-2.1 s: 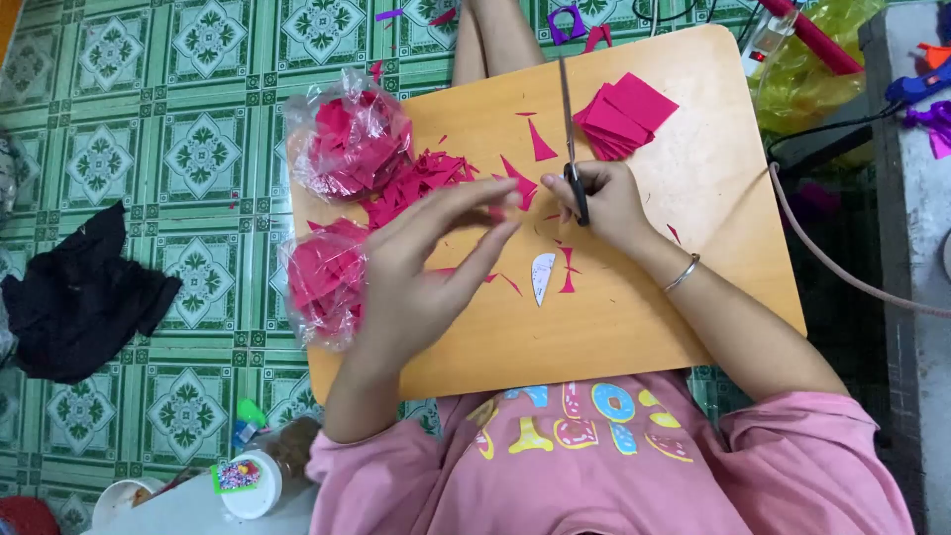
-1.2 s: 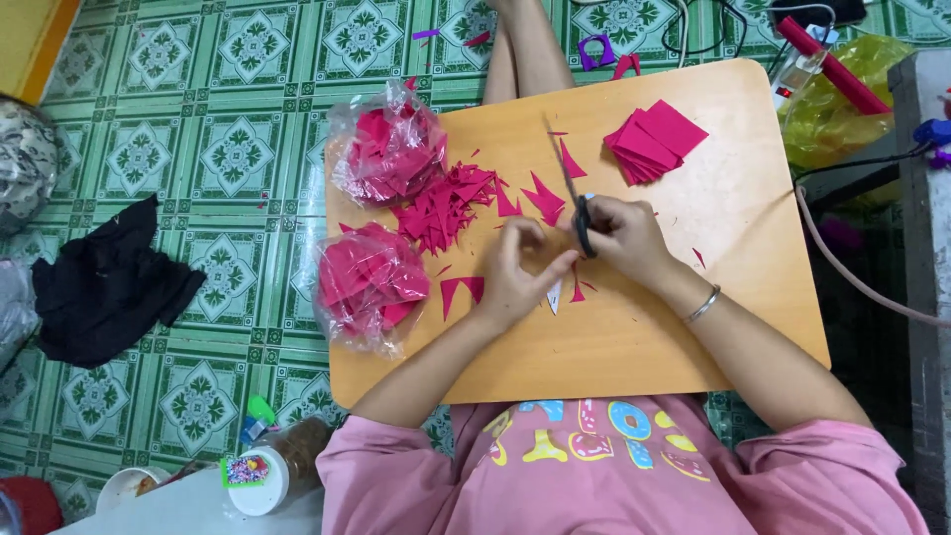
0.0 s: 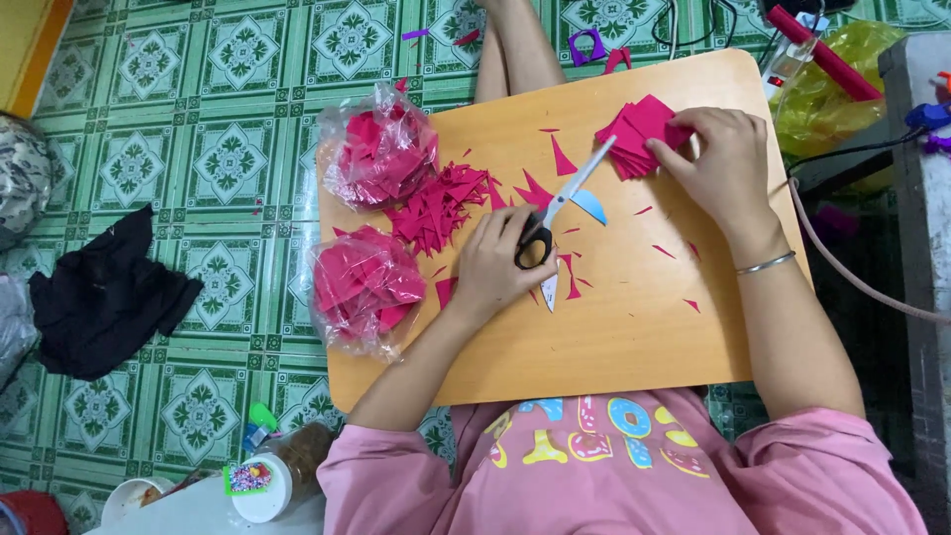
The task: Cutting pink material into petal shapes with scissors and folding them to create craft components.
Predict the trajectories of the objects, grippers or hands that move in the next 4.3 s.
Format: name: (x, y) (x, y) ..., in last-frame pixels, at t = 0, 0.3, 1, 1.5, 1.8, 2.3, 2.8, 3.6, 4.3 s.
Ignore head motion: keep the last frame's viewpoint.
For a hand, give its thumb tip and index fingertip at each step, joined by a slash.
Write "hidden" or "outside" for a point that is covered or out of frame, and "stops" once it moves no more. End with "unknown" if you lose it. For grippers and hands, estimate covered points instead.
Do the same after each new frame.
black-handled scissors: (557, 204) (559, 224) (555, 226) (540, 249) stops
folded pink crepe paper piece: (655, 122) (656, 120) (580, 184) (550, 224) (547, 220) (546, 223) (545, 222) (544, 223) (541, 212)
flat pink crepe paper square: hidden hidden (620, 192) (597, 180) stops
left hand: (557, 249)/(535, 207) (557, 258)/(543, 218) (553, 242)/(523, 187) (536, 227)/(538, 210) (522, 217)/(530, 205) (518, 219)/(529, 210) (517, 220)/(528, 211) (513, 221)/(532, 211) (532, 222)/(526, 204)
right hand: (655, 145)/(669, 128) (669, 132)/(677, 130) (594, 193)/(599, 170) (573, 215)/(564, 202) (577, 210)/(565, 195) (584, 212)/(567, 201) (586, 213)/(568, 207) (574, 219)/(566, 207) (571, 215)/(568, 201)

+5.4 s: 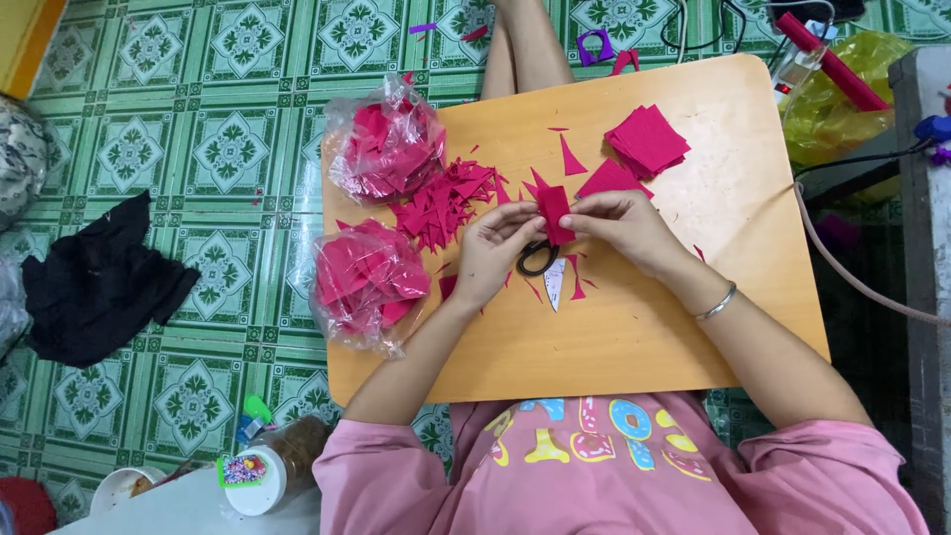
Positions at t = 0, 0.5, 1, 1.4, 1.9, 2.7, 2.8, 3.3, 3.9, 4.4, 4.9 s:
folded pink crepe paper piece: (556, 215) (558, 217) (557, 216) (549, 215) (558, 218) (557, 219) (558, 219) (557, 217) (553, 223) (549, 243) (545, 238)
left hand: (543, 220)/(539, 203) (540, 224)/(527, 208) (543, 229)/(541, 213) (534, 227)/(536, 213) (540, 227)/(544, 212) (542, 231)/(546, 216) (541, 229)/(536, 212) (541, 229)/(523, 209) (545, 228)/(541, 222) (553, 237)/(546, 227) (553, 237)/(551, 228)
right hand: (568, 223)/(566, 213) (570, 226)/(572, 216) (567, 227)/(574, 219) (575, 213)/(565, 206) (572, 205)/(558, 206) (569, 224)/(564, 208) (565, 224)/(563, 208) (567, 220)/(565, 206) (560, 224)/(560, 211) (555, 251)/(555, 242) (566, 245)/(566, 235)

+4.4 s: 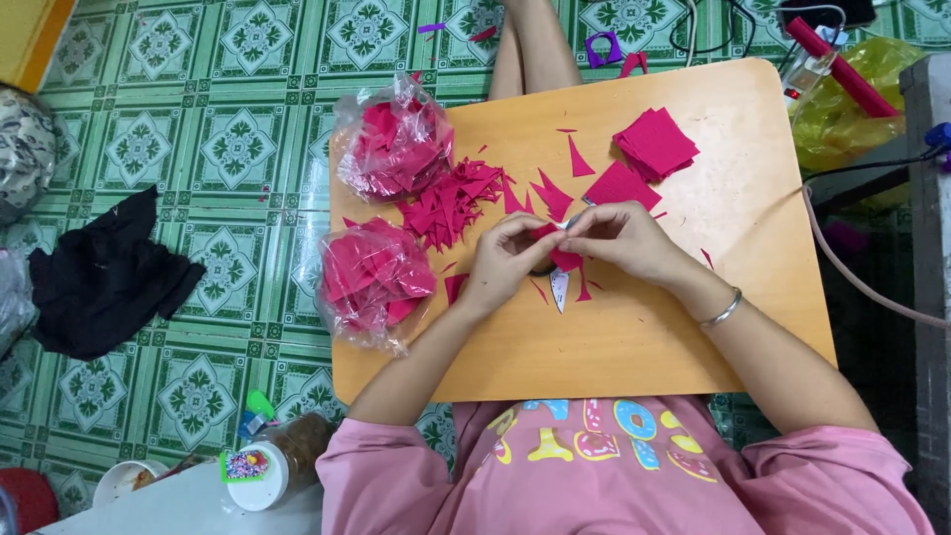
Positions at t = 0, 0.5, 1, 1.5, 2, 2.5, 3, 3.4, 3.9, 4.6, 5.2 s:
folded pink crepe paper piece: (557, 244) (554, 239) (562, 237) (565, 231) (569, 228) (577, 236) (579, 237) (563, 220) (529, 196) (521, 189) (521, 187)
left hand: (561, 238)/(555, 228) (562, 238)/(560, 229) (554, 233)/(559, 228) (551, 231)/(563, 221) (551, 233)/(560, 220) (561, 242)/(567, 228) (563, 241)/(563, 220) (539, 223)/(533, 200) (505, 202)/(504, 185) (495, 195)/(497, 180) (495, 194)/(497, 184)
right hand: (564, 252)/(564, 243) (575, 246)/(575, 236) (579, 238)/(577, 230) (594, 227)/(590, 221) (568, 242)/(569, 216) (580, 245)/(581, 235) (608, 234)/(605, 224) (569, 341)/(531, 307) (569, 450)/(527, 443) (565, 240)/(561, 228) (558, 307)/(568, 252)

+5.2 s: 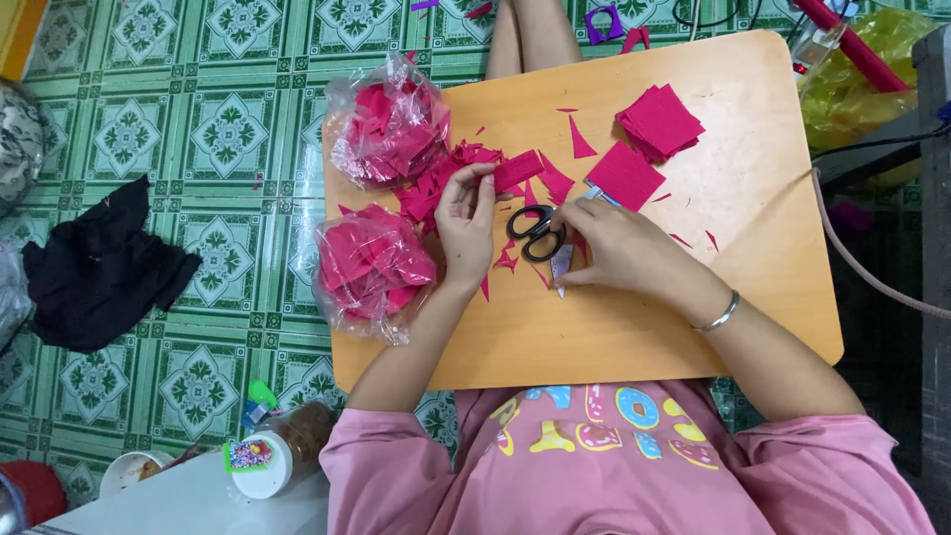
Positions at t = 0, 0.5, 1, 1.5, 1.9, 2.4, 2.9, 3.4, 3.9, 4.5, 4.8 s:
folded pink crepe paper piece: (517, 169) (521, 171) (521, 172) (523, 174) (545, 183) (559, 187) (558, 174) (563, 188) stops
blue and white petal template: (562, 266) (566, 267) (566, 266) (566, 265) (543, 210) (584, 163) (598, 161) (572, 179) stops
left hand: (490, 177)/(492, 166) (492, 180)/(495, 168) (492, 180)/(496, 169) (493, 180)/(497, 169) (522, 189)/(518, 165) (535, 197)/(537, 182) (529, 196)/(531, 174) (540, 207)/(545, 179) stops
right hand: (558, 293)/(567, 236) (571, 274)/(566, 224) (580, 276)/(579, 247) (581, 271)/(578, 260) (573, 200)/(560, 197) (582, 174)/(581, 140) (607, 158)/(653, 103) (575, 175)/(597, 135) (563, 179)/(579, 149) (576, 177)/(589, 147) (575, 176)/(588, 146)

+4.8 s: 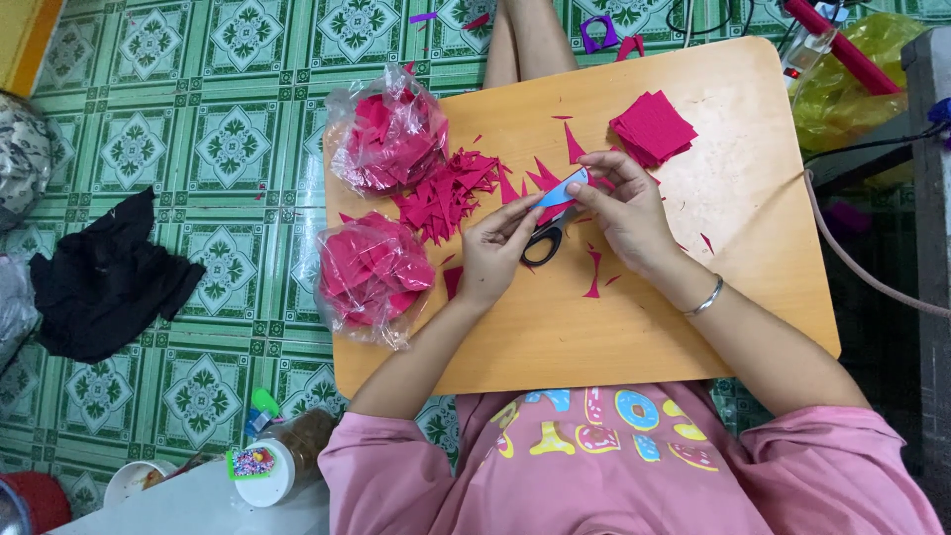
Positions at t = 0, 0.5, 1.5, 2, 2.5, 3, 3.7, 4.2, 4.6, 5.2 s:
black-handled scissors: (562, 220) (562, 220) (553, 223) (549, 224) (563, 230) (575, 243) (653, 151) (549, 286) (531, 269) (531, 256)
folded pink crepe paper piece: (562, 199) (574, 255) (573, 239) (508, 184) (508, 183) (500, 179) (436, 226) (445, 211) (454, 231) (458, 220)
blue and white petal template: (562, 189) (568, 248) (564, 236) (496, 183) (495, 183) (489, 181) (412, 232) (423, 219) (431, 241) (436, 230)
left hand: (541, 216)/(541, 194) (559, 247)/(560, 232) (559, 235)/(555, 225) (495, 189)/(485, 189) (496, 186)/(483, 191) (489, 185)/(475, 190) (406, 249)/(344, 223) (414, 243)/(346, 216) (429, 263)/(366, 237) (430, 254)/(367, 223)
right hand: (570, 184)/(582, 155) (574, 249)/(559, 190) (577, 238)/(575, 224) (551, 241)/(553, 223) (537, 274)/(539, 266) (591, 296)/(606, 271) (630, 236)/(650, 176) (560, 373)/(540, 283) (561, 388)/(541, 306) (559, 381)/(542, 308)

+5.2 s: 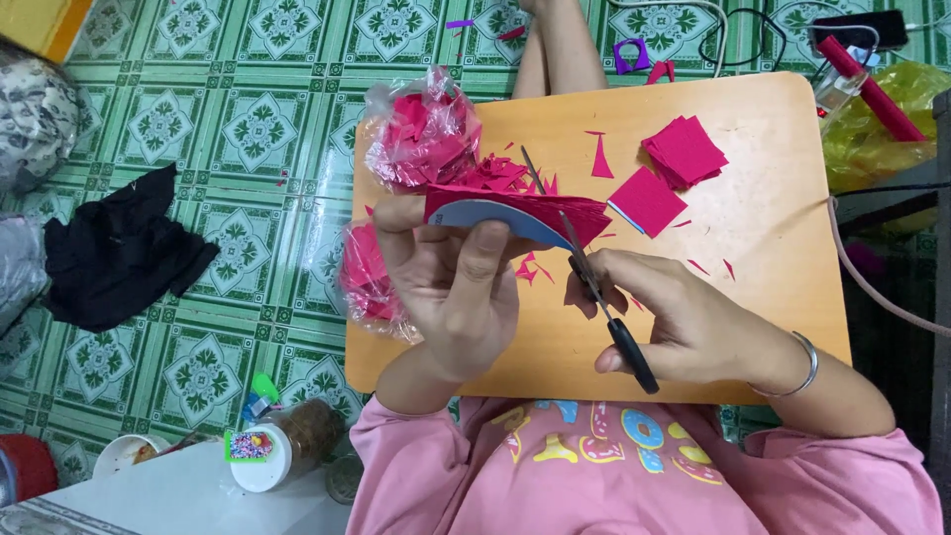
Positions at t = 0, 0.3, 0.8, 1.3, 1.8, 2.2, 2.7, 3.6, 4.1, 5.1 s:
black-handled scissors: (576, 253) (583, 259) (597, 261) (598, 260) (590, 273) (589, 273) (589, 274) (588, 273) (580, 269) (577, 267)
blue and white petal template: (498, 217) (498, 214) (501, 215) (501, 214) (499, 218) (499, 216) (500, 216) (496, 224) (490, 228) (485, 231)
left hand: (489, 240)/(434, 205) (490, 235)/(436, 204) (493, 240)/(432, 202) (495, 238)/(438, 199) (493, 242)/(445, 209) (494, 240)/(433, 203) (495, 242)/(428, 208) (493, 246)/(438, 216) (491, 251)/(424, 219) (491, 257)/(413, 227)
right hand: (593, 375)/(578, 305) (596, 361)/(590, 298) (598, 347)/(613, 276) (594, 339)/(622, 265) (602, 365)/(594, 290) (600, 372)/(594, 295) (597, 369)/(600, 294) (598, 368)/(608, 302) (598, 364)/(611, 313) (608, 362)/(622, 324)

